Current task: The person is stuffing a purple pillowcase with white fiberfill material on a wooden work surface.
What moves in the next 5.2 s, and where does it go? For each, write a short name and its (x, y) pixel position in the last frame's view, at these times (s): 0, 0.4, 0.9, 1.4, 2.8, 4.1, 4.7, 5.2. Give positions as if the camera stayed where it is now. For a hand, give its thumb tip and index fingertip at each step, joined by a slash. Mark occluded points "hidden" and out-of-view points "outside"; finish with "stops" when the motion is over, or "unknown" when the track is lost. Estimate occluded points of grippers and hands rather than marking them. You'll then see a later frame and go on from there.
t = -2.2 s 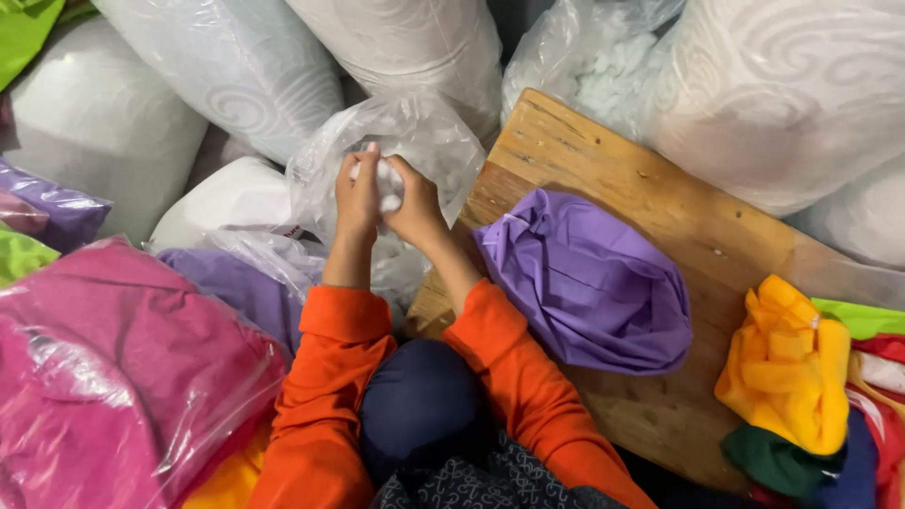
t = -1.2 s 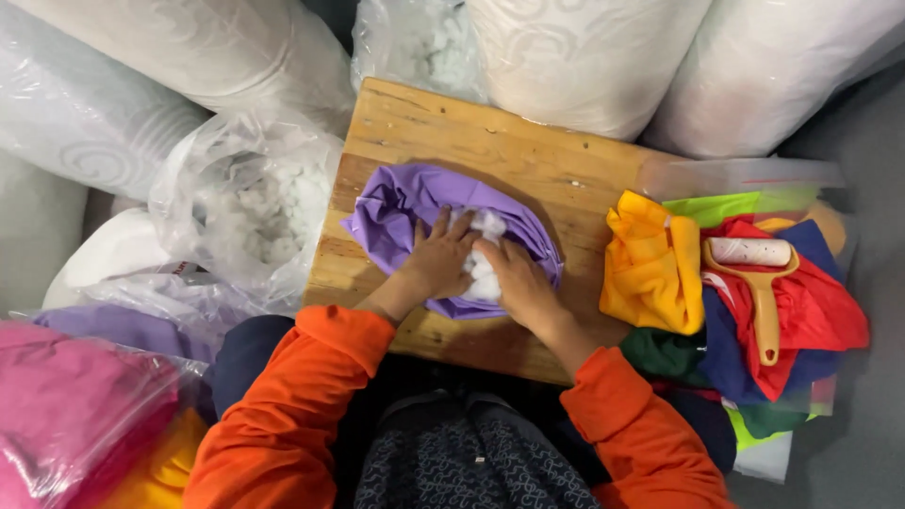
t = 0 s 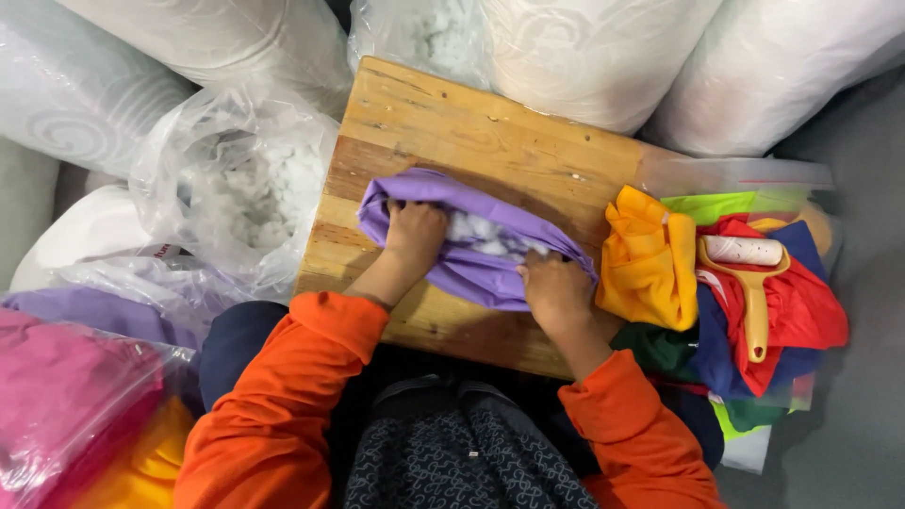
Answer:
clear plastic bag of fiberfill: (149, 287) (149, 287) (149, 287) (149, 287) (149, 287) (242, 258) (189, 285) (184, 299)
purple pillow in plastic wrap: (88, 317) (88, 317) (88, 317) (88, 317) (148, 421) (83, 497) (81, 452) (81, 452)
left hand: (441, 225)/(440, 215) (465, 267)/(472, 245) (455, 262)/(472, 232) (348, 195)/(345, 168) (113, 398)/(122, 382) (116, 424)/(122, 398) (177, 313)/(103, 306) (98, 400)/(87, 367)
right hand: (519, 269)/(531, 265) (499, 257)/(498, 240) (497, 289)/(491, 235) (439, 274)/(439, 264) (250, 239)/(247, 231) (322, 119)/(322, 135) (264, 190)/(243, 153) (249, 250)/(212, 190)

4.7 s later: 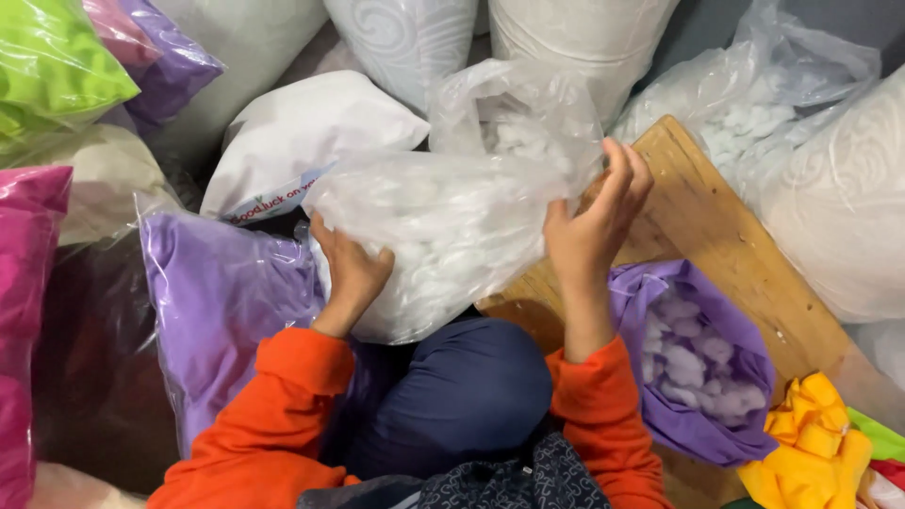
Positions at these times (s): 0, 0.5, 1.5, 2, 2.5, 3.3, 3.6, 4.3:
purple pillowcase: (693, 361) (693, 361) (693, 361) (693, 361) (693, 361) (693, 361) (708, 363) (783, 393)
handful of white fiberfill: hidden hidden (391, 252) (393, 263) (569, 293) (751, 374) (700, 376) (734, 371)
clear plastic bag of fiberfill: (431, 238) (404, 240) (401, 227) (393, 219) stops
left hand: (394, 250)/(342, 206) (290, 286)/(287, 246) (395, 345)/(398, 348) (405, 289)/(392, 240) (637, 359)/(595, 232) (724, 337)/(734, 320) (687, 402)/(732, 372) (740, 430)/(771, 359)
right hand: (563, 203)/(585, 168) (491, 236)/(499, 166) (402, 314)/(376, 279) (419, 279)/(410, 257) (592, 368)/(558, 290) (755, 402)/(808, 382) (674, 386)/(683, 357) (711, 388)/(713, 389)

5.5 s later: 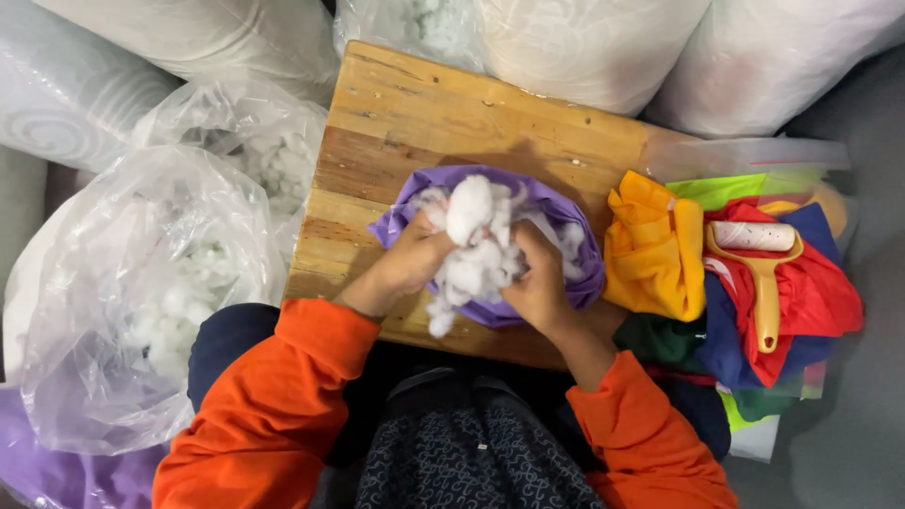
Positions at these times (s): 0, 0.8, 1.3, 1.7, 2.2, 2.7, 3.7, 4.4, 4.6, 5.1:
purple pillowcase: (492, 246) (492, 246) (487, 248) (463, 249) (455, 232) (465, 209) (444, 241) (481, 248) (482, 246) (491, 226)
handful of white fiberfill: (474, 240) (469, 233) (483, 254) (469, 258) (455, 236) (467, 217) (438, 249) (459, 249) (457, 248) (507, 212)
left hand: (479, 230)/(482, 206) (460, 208)/(460, 189) (474, 268)/(476, 240) (449, 239)/(435, 226) (393, 229)/(358, 220) (396, 180)/(373, 148) (384, 182)/(377, 156) (381, 196)/(413, 178) (377, 169)/(391, 146) (367, 201)/(388, 169)
right hand: (492, 253)/(502, 238) (500, 250)/(501, 259) (498, 278)/(497, 264) (506, 258)/(495, 240) (543, 233)/(543, 230) (593, 236)/(596, 233) (518, 233)/(506, 235) (603, 228)/(590, 214) (614, 225)/(583, 198) (628, 251)/(625, 208)

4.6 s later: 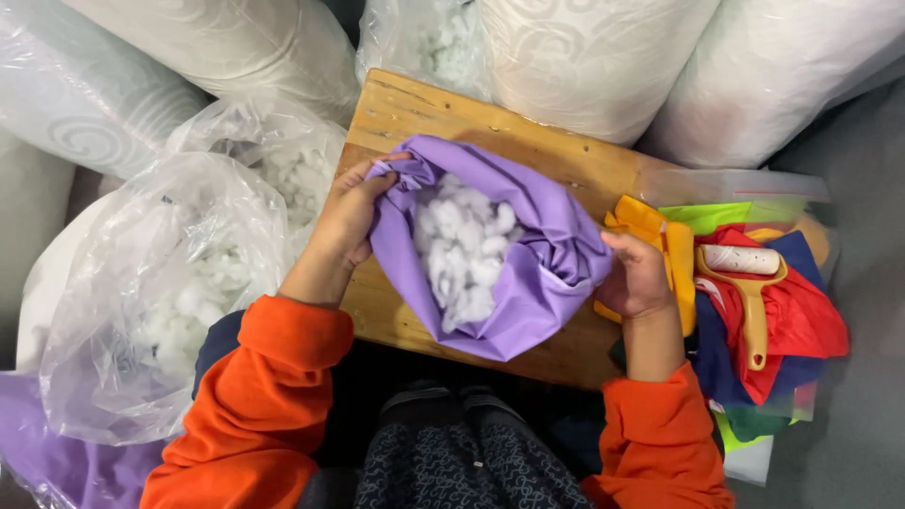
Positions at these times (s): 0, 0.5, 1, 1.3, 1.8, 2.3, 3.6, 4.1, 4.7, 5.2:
purple pillowcase: (488, 247) (498, 229) (485, 272) (480, 258) (505, 269) (489, 270) (503, 271) (482, 265) (478, 272) (472, 278)
handful of white fiberfill: (464, 252) (512, 219) (487, 272) (465, 257) (490, 269) (485, 276) (483, 273) (479, 258) (493, 258) (488, 259)
left hand: (394, 176)/(406, 156) (383, 204)/(404, 175) (420, 275)/(450, 204) (385, 252)/(406, 188) (394, 254)/(418, 192) (467, 283)/(480, 258) (432, 255)/(452, 227) (443, 250)/(460, 228) (458, 273)/(477, 253) (223, 274)/(230, 240)
right hand: (610, 236)/(582, 212) (623, 262)/(620, 221) (580, 279)/(572, 251) (503, 304)/(493, 268) (534, 326)/(531, 253) (500, 293)/(503, 263) (492, 276)/(488, 250) (505, 278)/(494, 264) (493, 281)/(489, 271) (413, 311)/(408, 306)

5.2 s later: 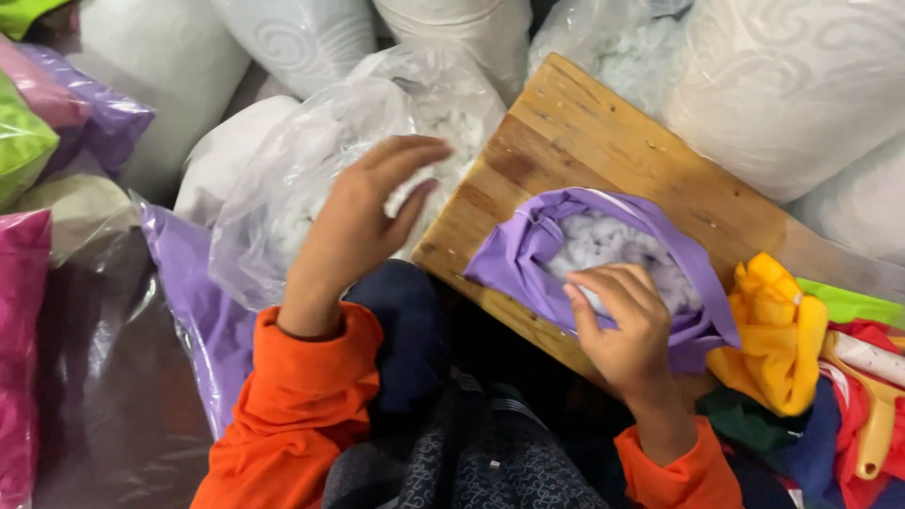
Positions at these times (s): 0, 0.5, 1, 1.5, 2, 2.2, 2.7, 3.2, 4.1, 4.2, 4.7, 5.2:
handful of white fiberfill: hidden hidden (334, 216) (303, 178) (321, 154) (335, 138) (657, 209) (615, 234) (643, 258) (632, 255) (612, 243) (635, 264)
left hand: (433, 187)/(453, 158) (346, 256)/(299, 202) (362, 247)/(306, 202) (331, 220)/(271, 154) (256, 209)/(269, 192) (298, 198)/(298, 140) (630, 239)/(626, 195) (596, 206)/(604, 189) (643, 257)/(659, 241) (632, 241)/(648, 225) (631, 242)/(663, 209) (655, 266)/(668, 259)
right hand: (567, 283)/(567, 276) (337, 224)/(324, 187) (341, 243)/(327, 212) (308, 212)/(303, 184) (326, 186)/(331, 141) (358, 196)/(372, 142) (642, 284)/(688, 230) (669, 311)/(676, 292) (672, 276)/(676, 269) (698, 286)/(696, 278) (592, 300)/(586, 288) (645, 287)/(653, 270)

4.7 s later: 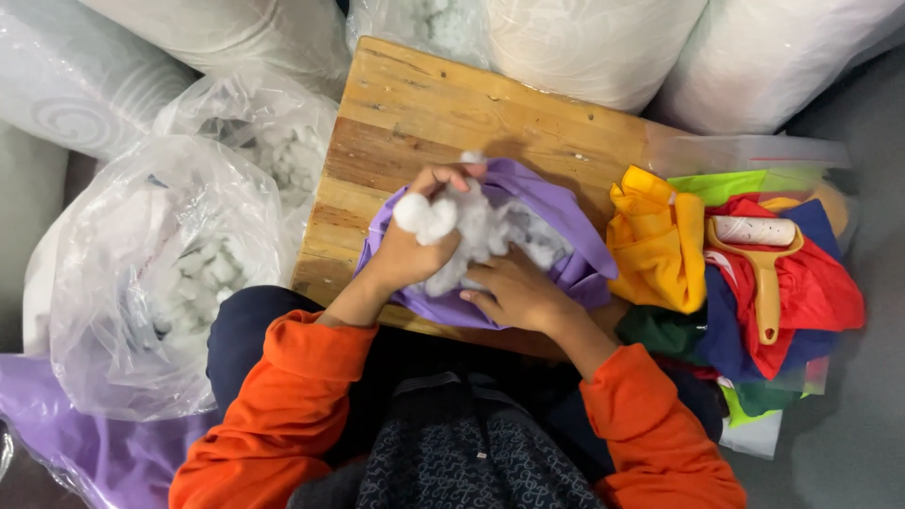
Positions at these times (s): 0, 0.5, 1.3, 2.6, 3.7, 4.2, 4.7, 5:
purple pillowcase: (488, 245) (488, 245) (490, 246) (504, 263) (514, 225) (496, 205) (488, 220) (487, 223)
handful of white fiberfill: (460, 229) (483, 244) (490, 253) (493, 273) (518, 242) (504, 212) (502, 253) (499, 244)
left hand: (460, 231)/(473, 189) (491, 245)/(498, 235) (440, 252)/(438, 252) (477, 260)/(481, 240) (363, 160)/(373, 132) (387, 186)/(393, 142) (460, 242)/(432, 230) (477, 286)/(491, 211)
right hand: (468, 288)/(463, 275) (507, 259)/(505, 242) (531, 250)/(527, 241) (535, 280)/(527, 257) (699, 187)/(645, 158) (617, 192)/(633, 174) (526, 280)/(552, 276) (516, 263)/(521, 237)

